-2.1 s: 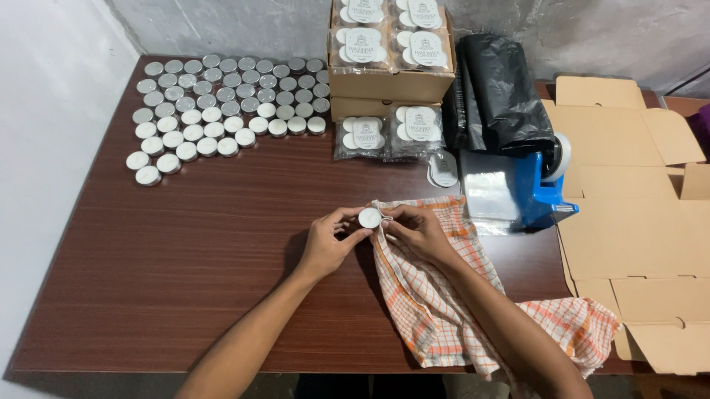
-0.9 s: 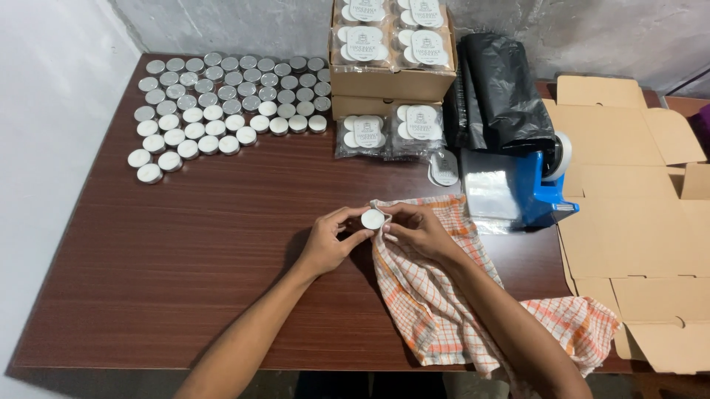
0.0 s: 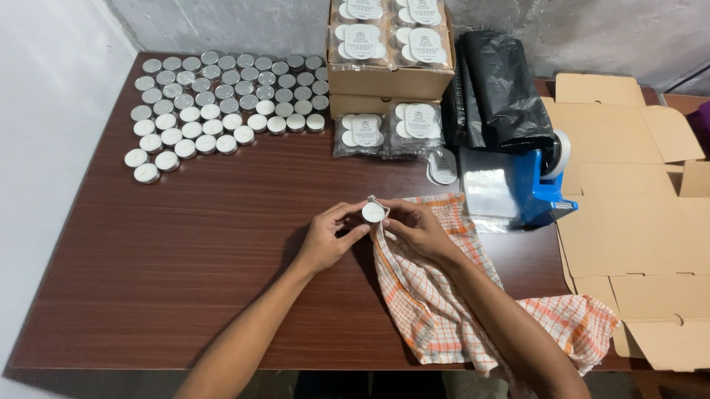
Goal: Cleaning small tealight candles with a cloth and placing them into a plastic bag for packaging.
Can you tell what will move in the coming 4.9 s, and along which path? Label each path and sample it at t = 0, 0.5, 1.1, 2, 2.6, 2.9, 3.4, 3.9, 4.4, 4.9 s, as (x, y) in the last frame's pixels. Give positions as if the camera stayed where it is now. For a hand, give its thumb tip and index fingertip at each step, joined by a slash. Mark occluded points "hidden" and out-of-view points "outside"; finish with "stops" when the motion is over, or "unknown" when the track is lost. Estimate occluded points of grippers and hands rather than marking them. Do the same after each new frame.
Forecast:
right hand: (382, 222)/(375, 200) (377, 228)/(371, 208) (381, 225)/(375, 212) (378, 226)/(377, 215) (377, 229)/(373, 212) (378, 228)/(374, 214) (380, 225)/(376, 198) (375, 230)/(373, 198) (381, 223)/(377, 212) (376, 229)/(370, 209)

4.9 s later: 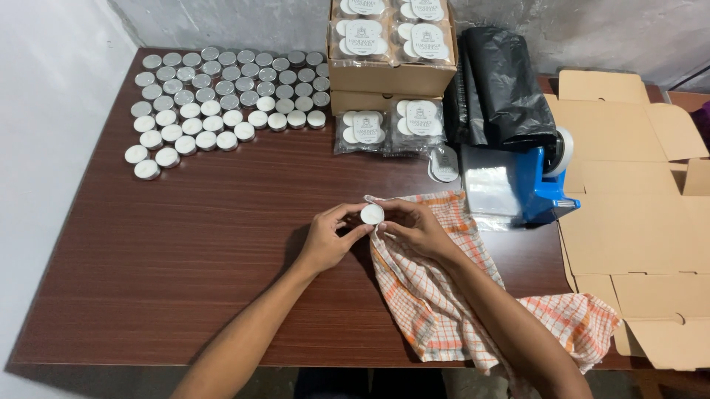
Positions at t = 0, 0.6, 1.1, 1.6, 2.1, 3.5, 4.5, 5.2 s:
white tealight candle: (372, 214) (372, 218) (371, 218) (369, 216) (372, 214) (371, 217) (336, 187) (362, 164)
left hand: (372, 227)/(370, 203) (366, 227)/(374, 204) (367, 227)/(374, 203) (373, 230)/(366, 208) (368, 224)/(370, 194) (365, 225)/(372, 201) (338, 197)/(329, 180) (364, 177)/(350, 164)
right hand: (377, 227)/(372, 206) (382, 224)/(377, 213) (381, 226)/(377, 215) (380, 226)/(376, 213) (381, 226)/(376, 204) (382, 227)/(378, 214) (384, 210)/(384, 205) (380, 217)/(380, 212)

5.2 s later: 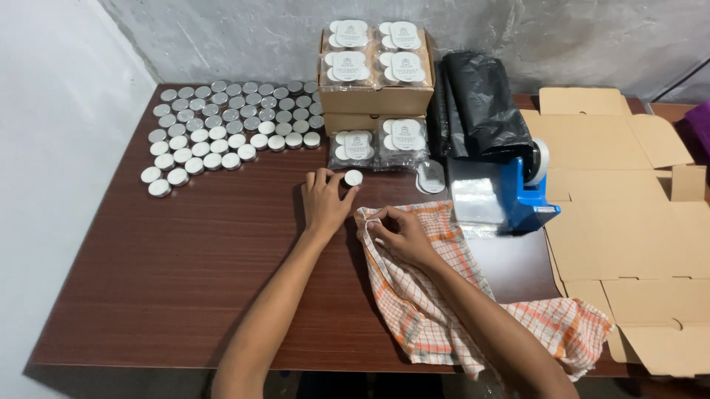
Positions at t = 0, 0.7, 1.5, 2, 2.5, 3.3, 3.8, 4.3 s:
white tealight candle: (159, 188) (159, 188) (248, 175) (363, 215) (364, 217) stops
left hand: (355, 190)/(342, 179) (180, 201)/(150, 195) (260, 186)/(242, 173) (367, 229)/(358, 203) (366, 230)/(359, 209) stops
right hand: (368, 225)/(368, 221) (366, 226)/(365, 221) (380, 211)/(376, 201) (371, 223)/(366, 202) (371, 226)/(364, 209) (371, 228)/(368, 216) stops

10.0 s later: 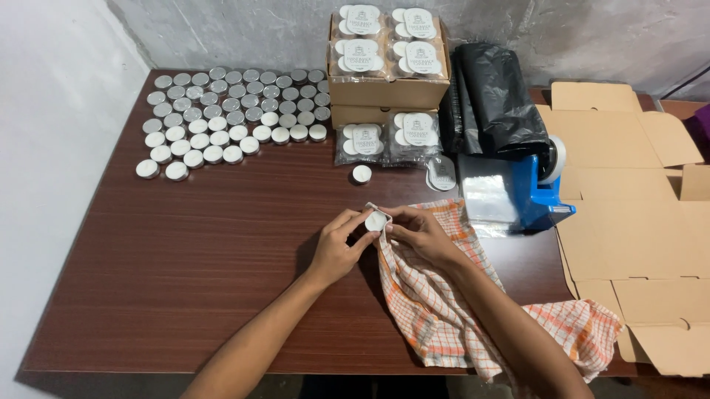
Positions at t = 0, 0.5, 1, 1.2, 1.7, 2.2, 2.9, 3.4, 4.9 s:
white tealight candle: (375, 222) (373, 220) (373, 221) (375, 222) (374, 221) (332, 196) (355, 173) stops
white tealight candle: (176, 171) (176, 171) (176, 171) (176, 171) (176, 171) (176, 171) (176, 171) (176, 171) (379, 213)
left hand: (378, 232)/(374, 207) (379, 232)/(370, 211) (381, 232)/(369, 213) (381, 233)/(370, 212) (381, 233)/(371, 213) (337, 206)/(324, 188) (354, 187)/(344, 170) (318, 185)/(303, 171) (380, 227)/(374, 206)
right hand: (385, 228)/(378, 207) (383, 223)/(376, 205) (385, 222)/(380, 211) (386, 223)/(378, 213) (385, 221)/(379, 214) (382, 224)/(382, 218) (377, 228)/(375, 221) (377, 229)/(375, 223) (388, 218)/(378, 200)

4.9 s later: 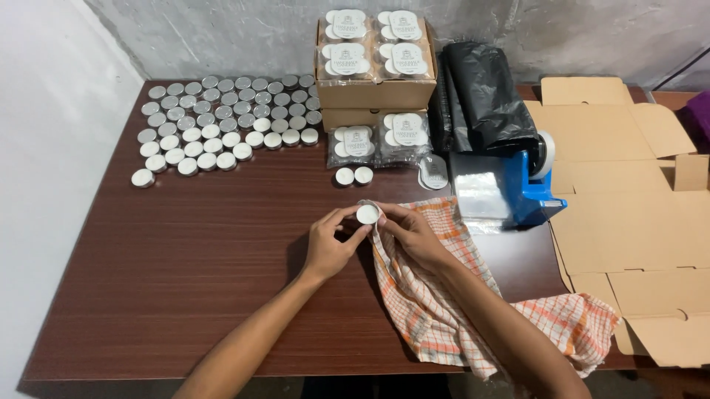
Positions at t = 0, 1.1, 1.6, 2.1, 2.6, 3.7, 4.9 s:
right hand: (377, 219)/(367, 202) (380, 236)/(375, 226) (377, 235)/(371, 219) (382, 233)/(375, 221) (381, 228)/(375, 213) (377, 233)/(372, 217) (379, 236)/(374, 215)

